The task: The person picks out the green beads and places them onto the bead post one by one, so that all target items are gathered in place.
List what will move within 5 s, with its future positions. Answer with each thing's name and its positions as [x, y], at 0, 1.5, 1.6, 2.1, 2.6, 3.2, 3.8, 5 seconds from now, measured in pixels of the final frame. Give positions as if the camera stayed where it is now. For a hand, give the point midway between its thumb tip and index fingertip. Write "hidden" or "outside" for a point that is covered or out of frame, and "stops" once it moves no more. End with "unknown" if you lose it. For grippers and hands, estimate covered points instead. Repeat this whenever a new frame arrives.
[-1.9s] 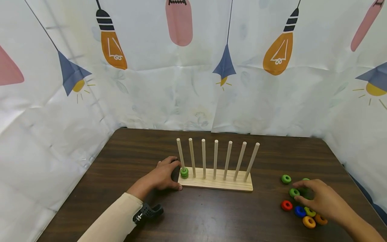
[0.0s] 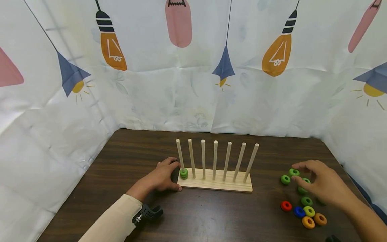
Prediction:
green ring bead: [294, 173] [281, 150] [280, 148] [273, 143] [266, 142] [260, 141] [253, 141] [239, 140]
right hand: [289, 177] [277, 153] [275, 152] [268, 147] [262, 144] [255, 144] [248, 144] [234, 144]

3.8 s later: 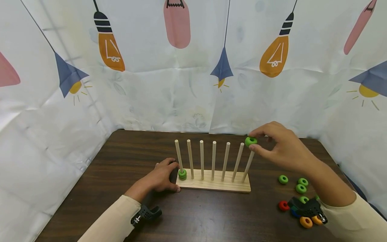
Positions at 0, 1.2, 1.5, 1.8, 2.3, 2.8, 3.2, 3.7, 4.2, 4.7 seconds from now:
green ring bead: [251, 141] [237, 140] [233, 141] [229, 141] [224, 140] [218, 140] [213, 139] [206, 139] [199, 138] [193, 138]
right hand: [247, 144] [233, 144] [228, 144] [223, 145] [218, 144] [212, 143] [207, 142] [200, 142] [193, 141] [185, 141]

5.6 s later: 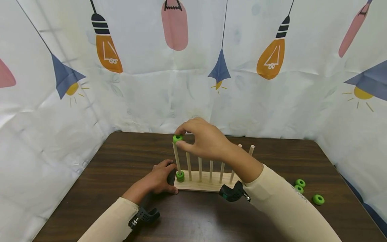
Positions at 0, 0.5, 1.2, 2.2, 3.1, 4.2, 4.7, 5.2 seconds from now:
green ring bead: [178, 138] [173, 140] [180, 172] stops
green ring bead: [280, 181] [280, 181] [280, 181] [280, 181] [280, 181] [280, 180] [280, 179] [279, 168]
right hand: [169, 142] [166, 144] [202, 142] [250, 149] [269, 168] [273, 184] [275, 183] [273, 171]

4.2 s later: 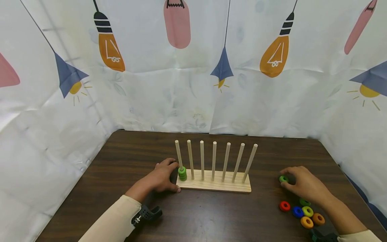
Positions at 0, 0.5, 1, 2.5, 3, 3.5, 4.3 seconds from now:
green ring bead: [284, 179] [283, 178] [282, 167] [276, 148] [272, 145] [267, 143] [262, 141]
right hand: [276, 183] [278, 182] [276, 170] [270, 151] [265, 148] [261, 146] [255, 144]

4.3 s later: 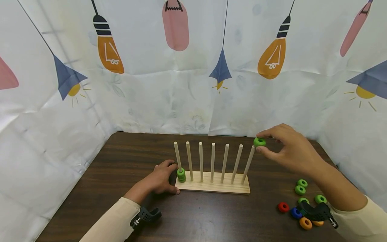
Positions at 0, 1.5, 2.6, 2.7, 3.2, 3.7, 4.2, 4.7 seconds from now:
green ring bead: [259, 142] [245, 142] [231, 141] [229, 141] [223, 141] [217, 141] [211, 140] [204, 140]
right hand: [254, 146] [239, 145] [224, 144] [222, 145] [217, 144] [211, 144] [204, 144] [196, 143]

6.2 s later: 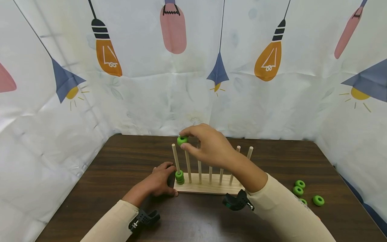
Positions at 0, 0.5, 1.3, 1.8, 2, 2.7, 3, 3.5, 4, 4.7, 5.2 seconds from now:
green ring bead: [183, 141] [176, 141] [173, 142] [179, 170] stops
right hand: [174, 143] [167, 144] [165, 145] [180, 142] [193, 142] [239, 141] [250, 143] [266, 157] [276, 173] [288, 183] [292, 184]

